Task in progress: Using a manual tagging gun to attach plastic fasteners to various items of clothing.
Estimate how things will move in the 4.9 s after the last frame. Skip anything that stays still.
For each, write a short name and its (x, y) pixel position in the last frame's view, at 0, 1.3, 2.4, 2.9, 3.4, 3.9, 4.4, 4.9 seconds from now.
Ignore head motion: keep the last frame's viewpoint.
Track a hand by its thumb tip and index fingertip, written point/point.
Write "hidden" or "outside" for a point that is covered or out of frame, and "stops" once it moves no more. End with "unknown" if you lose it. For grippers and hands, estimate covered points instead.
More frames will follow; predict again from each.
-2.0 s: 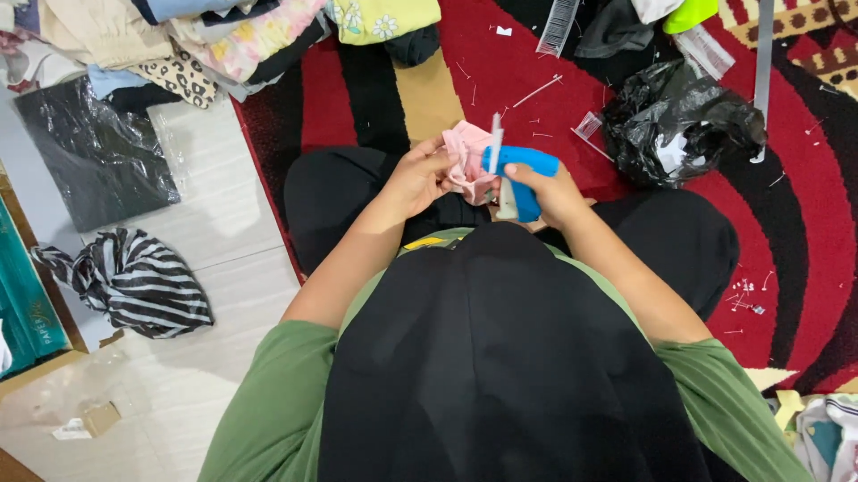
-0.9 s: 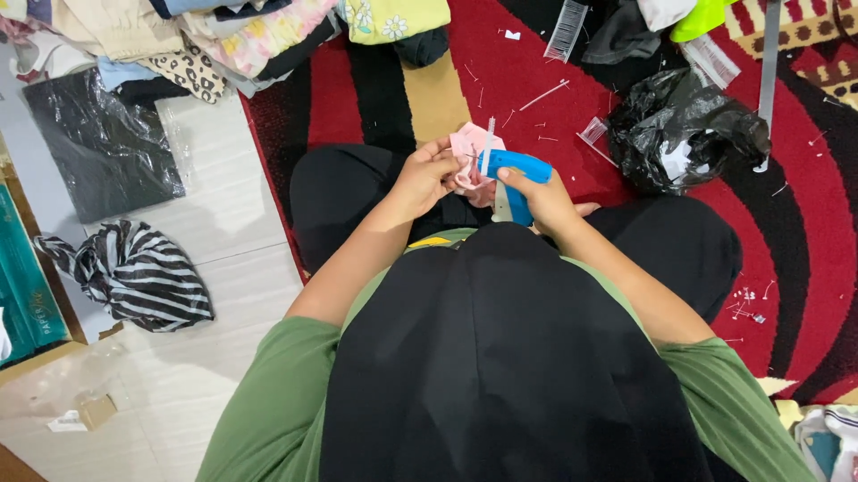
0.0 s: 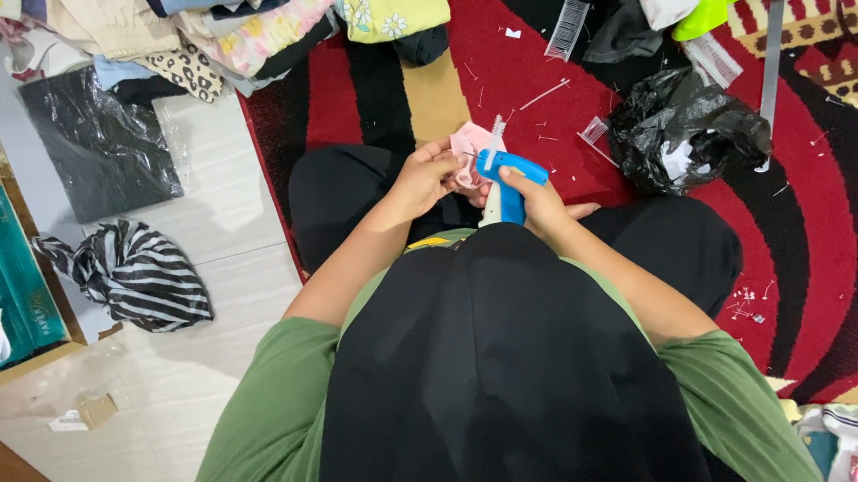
blue tagging gun: (509, 178) (506, 182) (521, 166) (502, 130) (495, 137) (527, 189) (557, 140) (547, 152)
pink printed child's shirt: (471, 155) (473, 150) (477, 163) (465, 130) (472, 138) (474, 130) (512, 164) (487, 159)
small white label: hidden hidden hidden hidden (668, 179) (688, 140) (537, 99) (465, 130)
left hand: (466, 160)/(461, 142) (476, 162)/(473, 158) (463, 141)/(453, 133) (644, 168)/(642, 173) (661, 172)/(661, 170) (684, 132)/(683, 128) (532, 114)/(531, 98) (468, 139)/(463, 124)
right hand: (490, 167)/(488, 169) (514, 152)/(490, 184) (514, 150)/(513, 153) (587, 128)/(586, 134) (630, 217)/(628, 216) (586, 129)/(589, 128) (542, 127)/(547, 131) (539, 147)/(543, 144)

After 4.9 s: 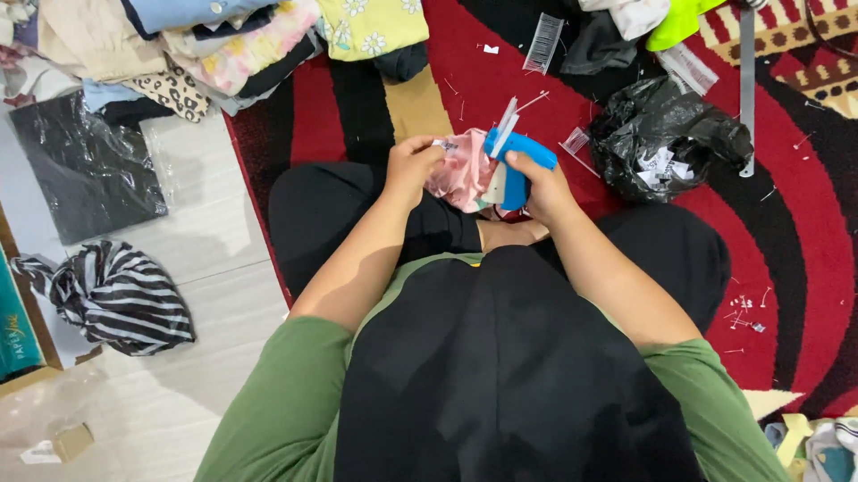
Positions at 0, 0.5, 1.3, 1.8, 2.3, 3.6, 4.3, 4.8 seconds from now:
blue tagging gun: (516, 162) (499, 173) (501, 169) (503, 168) (502, 167) (506, 165) (499, 174) (505, 177)
small white label: (441, 143) (451, 143) (455, 144) (448, 140) (456, 142) (461, 140) (460, 146) hidden
left hand: (444, 152)/(439, 138) (456, 155)/(455, 139) (462, 153)/(454, 141) (460, 146)/(448, 138) (462, 150)/(454, 137) (456, 145)/(451, 138) (458, 152)/(457, 142) (469, 158)/(475, 142)
right hand: (508, 157)/(512, 154) (475, 169)/(498, 180) (473, 163)/(504, 180) (478, 161)/(505, 177) (478, 161)/(504, 177) (482, 156)/(501, 172) (475, 165)/(491, 182) (510, 147)/(489, 165)

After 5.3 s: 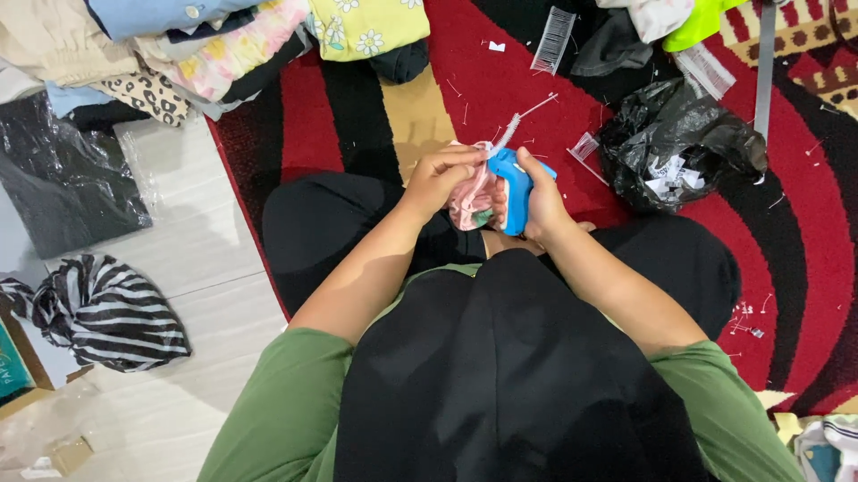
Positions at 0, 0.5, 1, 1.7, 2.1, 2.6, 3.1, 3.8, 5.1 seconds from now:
blue tagging gun: (515, 183) (508, 183) (507, 184) (518, 183) (562, 176) (543, 171) (458, 212) stops
small white label: hidden hidden hidden hidden (441, 134) hidden hidden hidden (369, 206)
left hand: (474, 173)/(483, 155) (473, 157)/(469, 128) (461, 144)/(463, 142) (445, 134)/(448, 132) (420, 123)/(427, 127) (457, 182)/(456, 177) (443, 184)/(440, 181) (403, 166)/(420, 159) (333, 177)/(327, 165)
right hand: (524, 147)/(502, 185) (522, 147)/(498, 184) (503, 149)/(498, 171) (508, 150)/(510, 165) (549, 144)/(549, 143) (517, 178)/(537, 141) (519, 185)/(521, 179) (533, 178)/(525, 167) (593, 161)/(586, 146)

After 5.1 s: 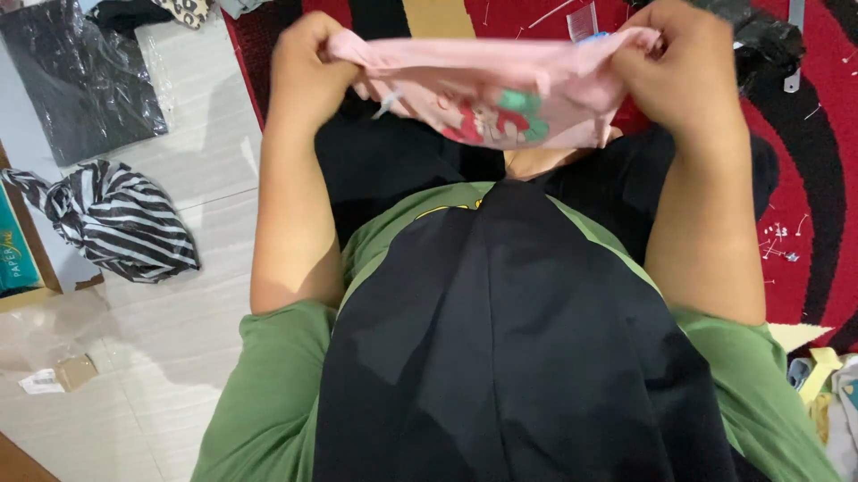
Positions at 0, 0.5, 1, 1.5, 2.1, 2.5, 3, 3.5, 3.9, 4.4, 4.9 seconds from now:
pink printed child's shirt: (489, 91) (384, 104) (373, 129) (373, 120) (363, 143) (357, 140) (365, 154) (376, 154) (377, 174) (386, 178) (375, 158)
small white label: (387, 103) hidden hidden hidden hidden hidden hidden hidden hidden (278, 206) (226, 181)
left hand: (348, 74)/(343, 56) (189, 38)/(159, 1) (344, 224)/(337, 208) (260, 238)/(263, 227) (275, 214)/(285, 213) (248, 230)/(258, 227) (302, 244)/(303, 237) (279, 139)/(270, 137) (290, 215)/(282, 204) (298, 209)/(302, 219) (289, 193)/(276, 186)
right hand: (633, 51)/(626, 34) (435, 237)/(407, 209) (481, 170)/(469, 126) (508, 109)/(504, 105) (459, 91)/(459, 93) (474, 37)/(472, 45) (459, 129)/(461, 116) (406, 65)/(409, 47) (466, 90)/(455, 100) (440, 112)/(460, 133) (412, 100)/(416, 60)

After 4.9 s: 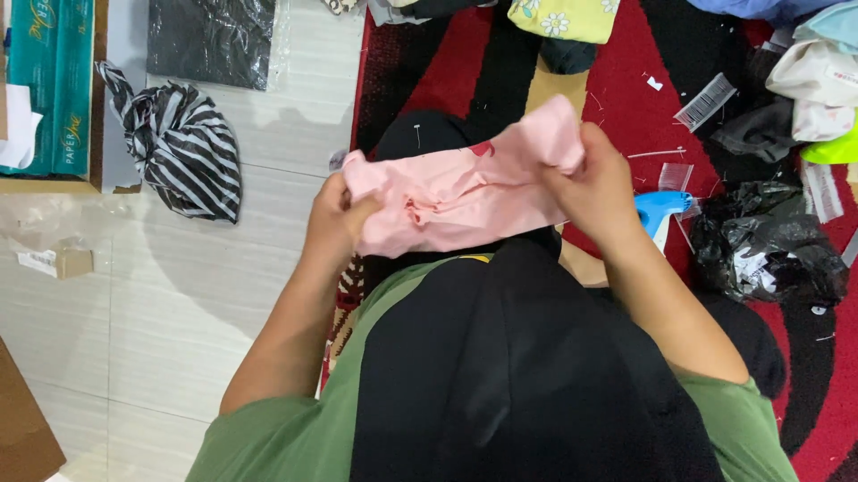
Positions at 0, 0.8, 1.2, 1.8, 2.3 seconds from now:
pink printed child's shirt: (463, 194) (576, 211) (574, 5) outside outside
small white label: (338, 159) (535, 142) hidden hidden hidden
left hand: (383, 193)/(369, 180) (478, 152)/(462, 130) (476, 148)/(466, 138) (473, 146)/(465, 133) (509, 162)/(495, 145)
right hand: (538, 168)/(556, 138) (612, 223)/(589, 192) (622, 17)/outside (615, 215)/(616, 190) (671, 238)/(677, 231)

